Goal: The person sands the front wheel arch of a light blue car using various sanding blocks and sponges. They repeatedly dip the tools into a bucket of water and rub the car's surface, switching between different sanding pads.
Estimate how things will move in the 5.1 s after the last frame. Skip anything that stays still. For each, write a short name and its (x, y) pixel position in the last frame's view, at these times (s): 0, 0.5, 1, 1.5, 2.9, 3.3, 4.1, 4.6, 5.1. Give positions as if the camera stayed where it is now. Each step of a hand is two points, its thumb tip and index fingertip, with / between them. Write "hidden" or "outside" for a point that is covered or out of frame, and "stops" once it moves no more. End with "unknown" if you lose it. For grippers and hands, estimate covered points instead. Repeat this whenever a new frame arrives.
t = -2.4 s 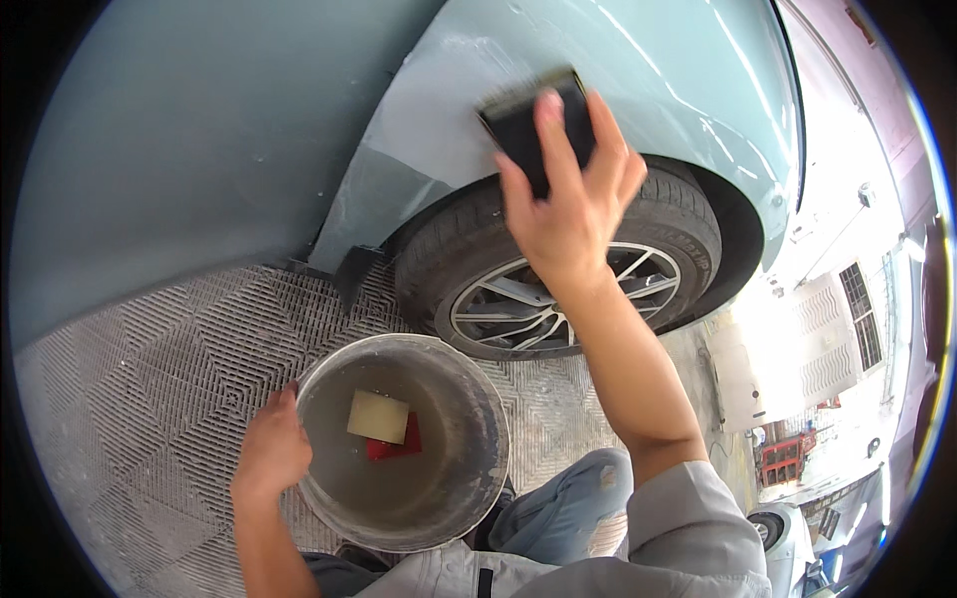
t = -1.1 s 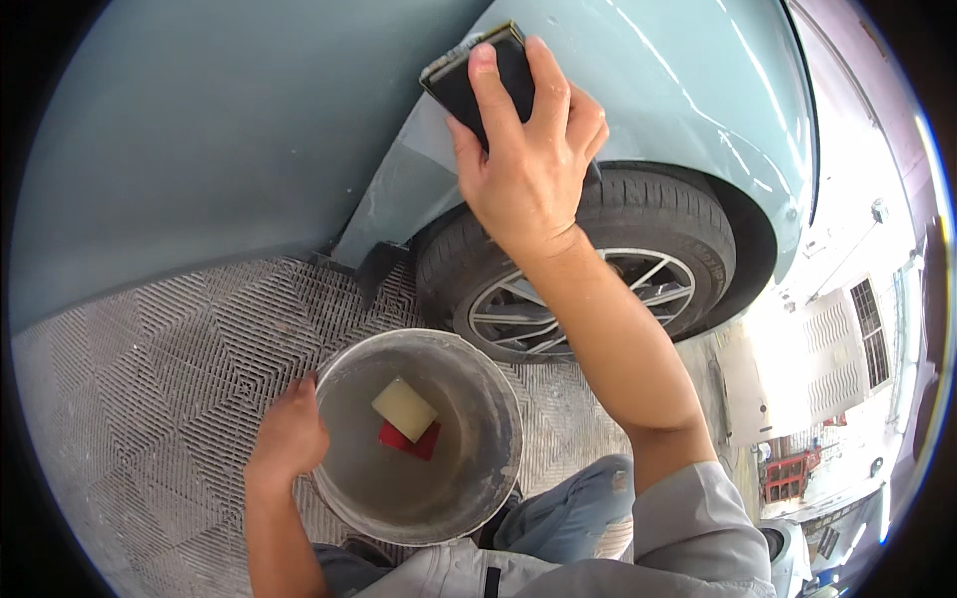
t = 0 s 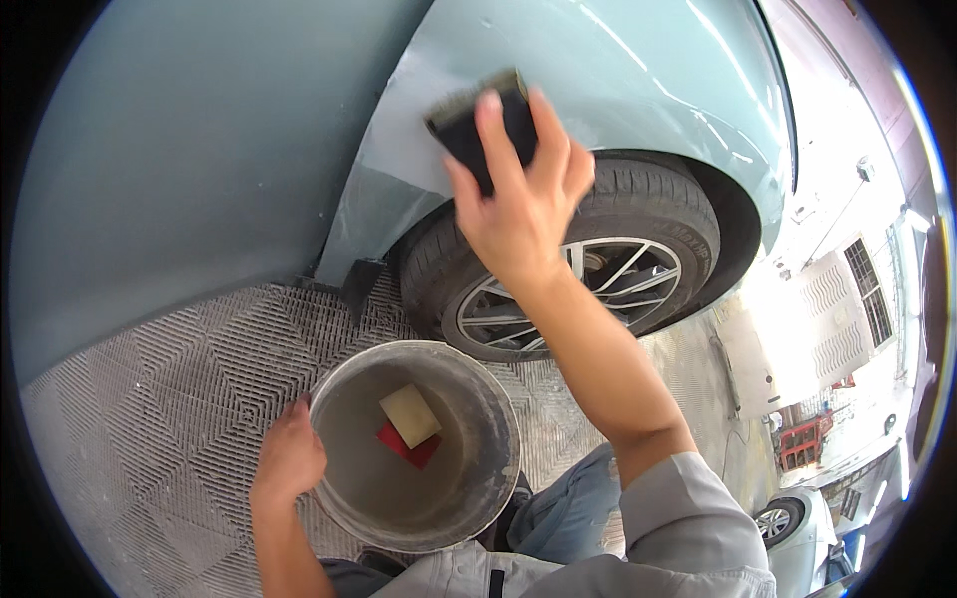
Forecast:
black sanding block: (486, 132) (519, 135) (479, 152) (431, 155) (444, 192) (429, 175) (413, 165) (455, 182) (411, 115)
right hand: (465, 176)/(481, 119) (486, 162)/(515, 100) (446, 177)/(467, 119) (423, 195)/(419, 143) (417, 199)/(418, 150) (416, 202)/(405, 154) (409, 194)/(401, 142) (429, 189)/(426, 141) (426, 174)/(406, 119)

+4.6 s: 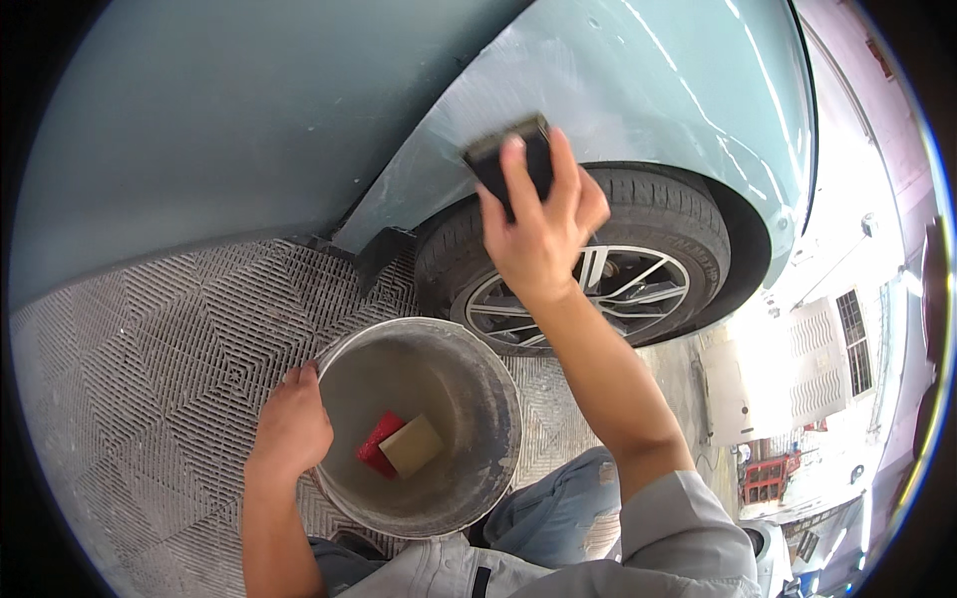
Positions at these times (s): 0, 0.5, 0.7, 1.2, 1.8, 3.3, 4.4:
black sanding block: (511, 166) (483, 91) (528, 137) (516, 76) (577, 146) (574, 109) (492, 105)
right hand: (481, 168)/(493, 120) (482, 153)/(482, 94) (498, 156)/(508, 97) (499, 132)/(512, 68) (535, 153)/(577, 108) (543, 147)/(581, 94) (474, 161)/(487, 104)

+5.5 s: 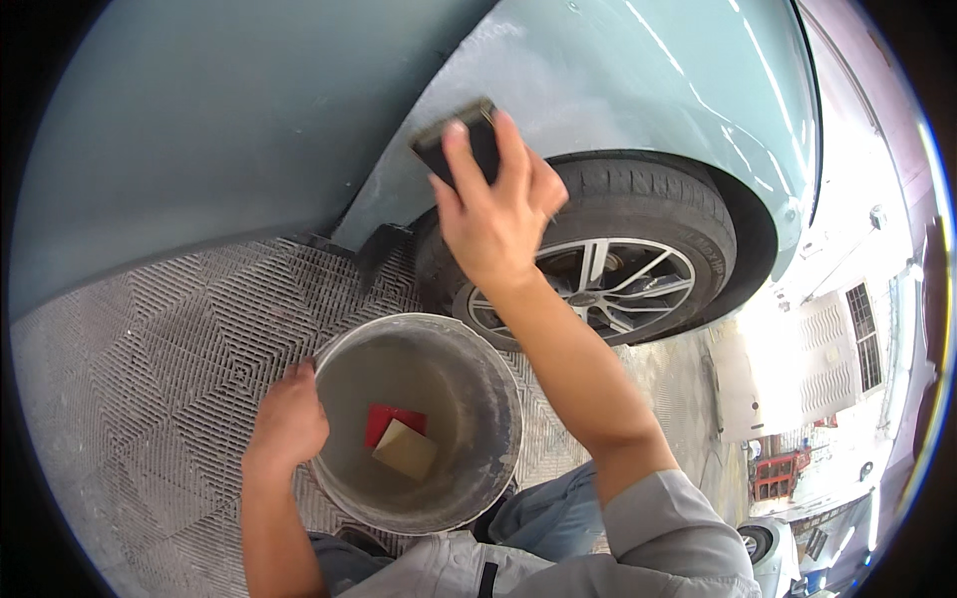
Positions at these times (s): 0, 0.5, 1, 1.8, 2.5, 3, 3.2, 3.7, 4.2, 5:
black sanding block: (461, 149) (483, 155) (485, 97) (593, 139) (554, 147) (508, 76) (514, 170) (366, 412) (370, 406) (378, 393)
left hand: (312, 403)/(305, 364) (309, 403)/(308, 366) (307, 402)/(303, 360) (304, 402)/(304, 366) (308, 403)/(305, 365) (311, 396)/(306, 361) (310, 395)/(306, 367) (299, 381)/(300, 362) (298, 379)/(293, 346) (391, 416)/(352, 369)
right hand: (446, 183)/(452, 139) (461, 170)/(464, 117) (486, 160)/(495, 106) (547, 143)/(581, 91) (514, 151)/(534, 90) (491, 125)/(497, 57) (494, 209)/(508, 141) (378, 435)/(368, 387) (375, 403)/(368, 377) (409, 419)/(359, 374)

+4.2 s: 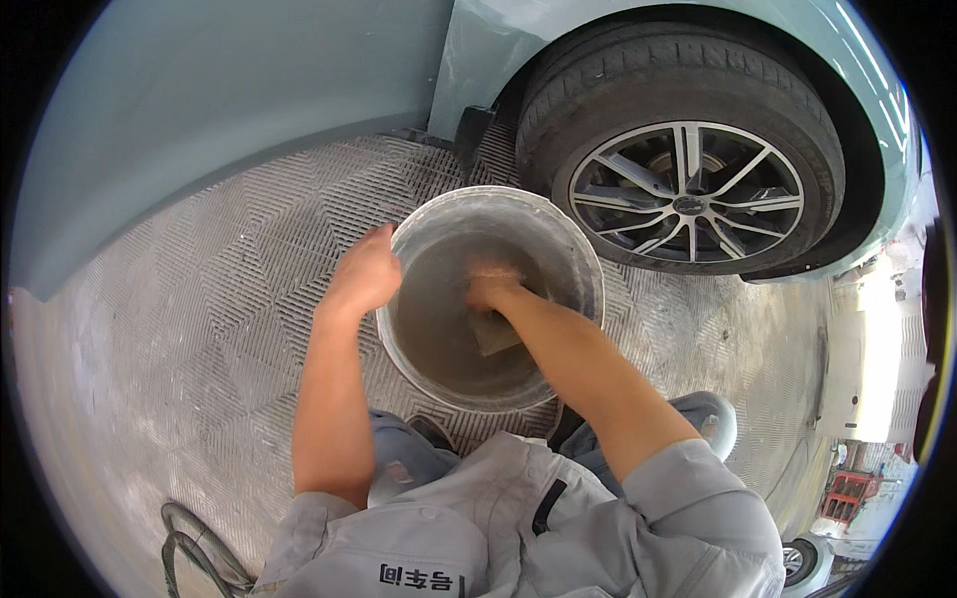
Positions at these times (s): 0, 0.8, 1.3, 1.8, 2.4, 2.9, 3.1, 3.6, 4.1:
black sanding block: (452, 283) (455, 264) (441, 308) (440, 316) (445, 320) (446, 308) (461, 299) (507, 264) (512, 263)
left hand: (386, 253)/(386, 225) (461, 283)/(431, 238) (445, 327)/(429, 273) (443, 341)/(430, 286) (449, 338)/(433, 290) (453, 335)/(445, 284) (456, 310)/(444, 254) (478, 240)/(451, 144) outside
right hand: (470, 296)/(469, 271) (482, 293)/(442, 248) (474, 262)/(474, 271) unknown

